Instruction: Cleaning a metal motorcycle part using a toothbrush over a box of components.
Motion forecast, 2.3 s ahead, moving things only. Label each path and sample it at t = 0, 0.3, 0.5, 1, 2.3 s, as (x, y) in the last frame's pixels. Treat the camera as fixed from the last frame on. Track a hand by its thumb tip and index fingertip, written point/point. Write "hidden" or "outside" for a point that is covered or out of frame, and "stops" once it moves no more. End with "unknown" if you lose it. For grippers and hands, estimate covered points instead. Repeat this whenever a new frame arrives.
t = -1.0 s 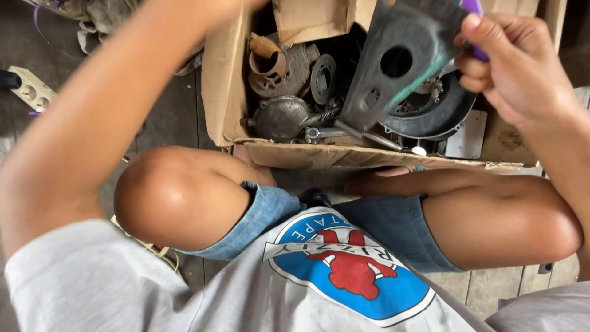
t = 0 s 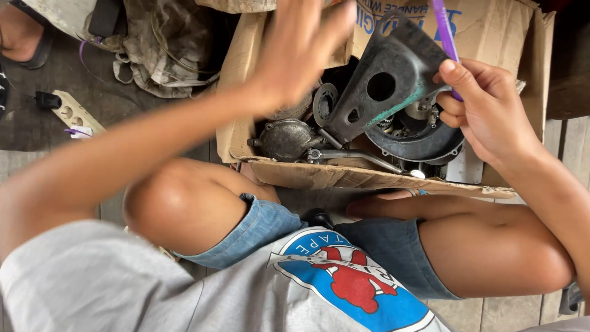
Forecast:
gray triangular metal bracket: (385, 81) (402, 93) (402, 83) (364, 81) (348, 23)
purple toothbrush: (446, 39) (465, 34) (538, 38) (382, 168) (368, 125)
left hand: (349, 22)/outside (373, 180)/(393, 114) (355, 175)/(387, 112) (333, 190)/(358, 101) (311, 143)/(327, 45)
right hand: (451, 65)/(442, 81) (471, 67)/(465, 92) (556, 45)/(514, 57) (416, 165)/(415, 144) (416, 145)/(389, 125)

